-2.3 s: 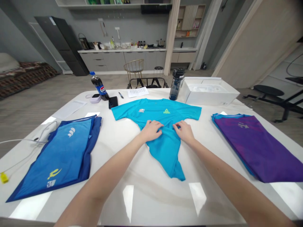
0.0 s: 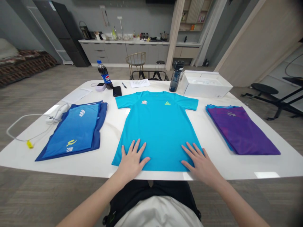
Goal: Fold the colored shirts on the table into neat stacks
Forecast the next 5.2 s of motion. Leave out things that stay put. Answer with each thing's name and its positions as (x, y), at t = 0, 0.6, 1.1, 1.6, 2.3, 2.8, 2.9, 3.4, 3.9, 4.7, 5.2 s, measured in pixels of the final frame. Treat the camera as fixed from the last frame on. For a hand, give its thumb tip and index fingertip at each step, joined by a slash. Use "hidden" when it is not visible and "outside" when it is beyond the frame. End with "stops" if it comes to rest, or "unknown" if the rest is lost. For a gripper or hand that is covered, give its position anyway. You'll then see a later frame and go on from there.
turquoise T-shirt: (156, 126) (159, 131) (157, 129) (161, 127) (161, 125) (152, 125) (152, 126) (149, 124) (153, 126) stops
left hand: (147, 156)/(146, 142) (147, 120)/(146, 112) (135, 98)/(130, 96) (165, 94)/(165, 92) (166, 91)/(166, 92) unknown
right hand: (182, 159)/(181, 145) (173, 121)/(176, 114) (179, 100)/(182, 98) (194, 100)/(195, 100) (196, 96)/(198, 99) (158, 82)/(157, 84) (161, 89)/(158, 88) (161, 93)/(160, 94) (174, 91)/(173, 91) (166, 104)/(168, 101) (181, 148)/(188, 151)

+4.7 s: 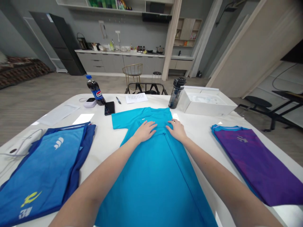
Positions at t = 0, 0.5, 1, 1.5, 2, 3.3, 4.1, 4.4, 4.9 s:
turquoise T-shirt: (154, 154) (151, 154) (151, 154) (150, 158) (148, 152) (148, 153) (148, 149) stops
left hand: (155, 131)/(158, 125) (172, 149)/(175, 150) (171, 150)/(174, 150) (166, 147)/(170, 145) (160, 192)/(165, 191) (150, 118)/(150, 118) (119, 117)/(121, 112) (119, 117)/(118, 116) (141, 100)/(139, 105)
right hand: (167, 126)/(168, 122) (192, 196)/(201, 200) (194, 205)/(199, 204) (173, 201)/(182, 210) outside (168, 113)/(167, 110) (139, 111)/(138, 108) (139, 110)/(139, 109) (146, 104)/(146, 104)

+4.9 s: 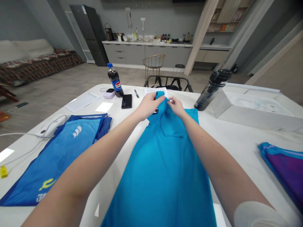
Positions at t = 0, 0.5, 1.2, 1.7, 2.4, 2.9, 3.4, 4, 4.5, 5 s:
turquoise T-shirt: (163, 154) (174, 160) (172, 158) (171, 169) (175, 180) (179, 185) (184, 212) (185, 190) (184, 187) (186, 192)
left hand: (166, 97)/(162, 103) (178, 114)/(179, 111) (170, 109)/(171, 106) (175, 126)/(174, 119) (155, 176)/(151, 172) (138, 219)/(133, 209) outside outside outside outside
right hand: (168, 102)/(167, 102) (201, 119)/(201, 125) (194, 115)/(194, 114) (184, 135)/(185, 128) (190, 136)/(190, 132) (150, 188)/(145, 181) (171, 206)/(164, 203) (181, 218)/(175, 213) outside outside

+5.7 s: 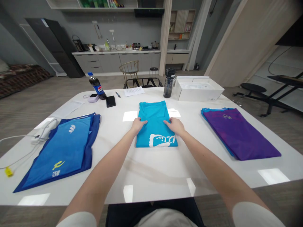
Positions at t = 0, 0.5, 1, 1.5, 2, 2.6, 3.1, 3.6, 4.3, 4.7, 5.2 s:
turquoise T-shirt: (155, 126) (155, 106) (153, 106) (152, 108) (153, 108) (151, 114) (154, 123) (156, 156) (164, 195) (164, 151) (164, 137)
left hand: (149, 120)/(146, 119) (146, 99)/(145, 99) (142, 97)/(142, 96) (153, 108)/(152, 105) (154, 117)/(158, 115) (156, 129)/(154, 120) (138, 135)/(143, 132) (133, 158)/(141, 157) (144, 163)/(144, 159) (142, 129)/(138, 122) (144, 126)/(140, 122)
right hand: (165, 121)/(168, 122) (169, 101)/(168, 102) (166, 98)/(165, 99) (155, 106)/(155, 103) (158, 114)/(155, 110) (156, 126)/(157, 118) (169, 133)/(167, 130) (178, 155)/(175, 156) (178, 167)/(180, 169) (172, 133)/(175, 129) (166, 123)/(167, 121)

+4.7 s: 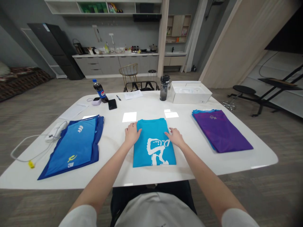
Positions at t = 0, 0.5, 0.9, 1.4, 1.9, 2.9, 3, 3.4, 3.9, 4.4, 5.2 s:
turquoise T-shirt: (154, 142) (155, 139) (161, 139) (232, 143) (243, 123) (216, 128) stops
blue marathon T-shirt: (75, 144) (75, 144) (75, 144) (75, 144) (75, 144) (75, 144) (75, 144) (75, 145) (78, 132) (159, 129) (162, 139)
left hand: (140, 129)/(137, 123) (142, 126)/(139, 123) (151, 122)/(150, 121) (198, 123)/(194, 123) (210, 107)/(204, 103) (99, 132)/(100, 128) (86, 131)/(84, 127) (76, 130)/(78, 131) (96, 113)/(98, 113) (179, 148)/(178, 148) (157, 145)/(156, 139)
right hand: (166, 132)/(169, 129) (161, 123)/(162, 122) (171, 125)/(171, 124) (240, 143)/(239, 141) (243, 103)/(245, 100) (123, 135)/(123, 134) (120, 134)/(121, 132) (121, 133)/(122, 132) (131, 125)/(131, 127) (174, 130)/(174, 130) (171, 130)/(174, 128)

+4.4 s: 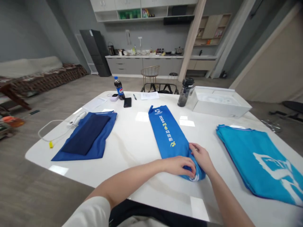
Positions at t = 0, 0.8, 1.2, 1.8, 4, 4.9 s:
blue marathon T-shirt: (171, 139) (173, 152) (173, 153) (168, 153) (163, 140) (163, 135)
left hand: (194, 171)/(192, 172) (166, 158)/(166, 150) (184, 134)/(182, 131) unknown
right hand: (190, 145)/(189, 144) (186, 143)/(189, 141) (175, 150)/(170, 146) (171, 131)/(171, 126) (216, 140)/(221, 141) (174, 120)/(177, 116)

